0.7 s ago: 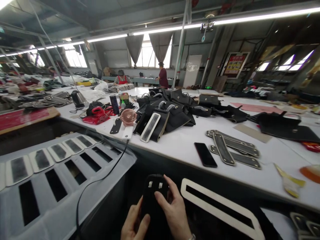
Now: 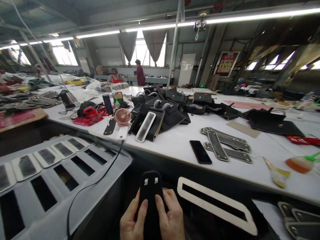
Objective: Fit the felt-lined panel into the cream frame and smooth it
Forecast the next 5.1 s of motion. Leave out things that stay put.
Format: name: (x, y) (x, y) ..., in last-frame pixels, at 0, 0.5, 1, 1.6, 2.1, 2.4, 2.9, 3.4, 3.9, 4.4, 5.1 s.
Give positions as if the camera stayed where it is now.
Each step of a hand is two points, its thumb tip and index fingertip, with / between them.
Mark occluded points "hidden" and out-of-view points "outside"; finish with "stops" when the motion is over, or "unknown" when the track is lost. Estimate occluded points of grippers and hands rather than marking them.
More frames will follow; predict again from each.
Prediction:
black handbag with metal tabs and wrapped handle: (151, 203) (148, 203) (147, 208) (150, 212) (158, 220) (158, 224) (152, 218) (150, 216) (148, 209) (146, 210) (154, 204)
left hand: (145, 202)/(143, 189) (135, 192)/(136, 179) (133, 184)/(145, 177) (130, 184)/(152, 192) (155, 195)/(159, 195) (155, 195)/(158, 194) (131, 187)/(151, 192) (141, 187)/(150, 185) (141, 183)/(140, 176) (125, 192)/(135, 188) (151, 200)/(144, 182)
right hand: (159, 196)/(154, 191) (158, 197)/(151, 195) (155, 194)/(152, 176) unknown

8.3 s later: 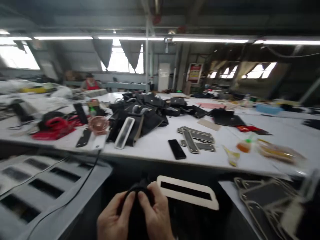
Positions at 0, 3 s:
black handbag with metal tabs and wrapped handle: (138, 210) (60, 186)
right hand: (138, 193)/(140, 202) (64, 220)/(65, 215)

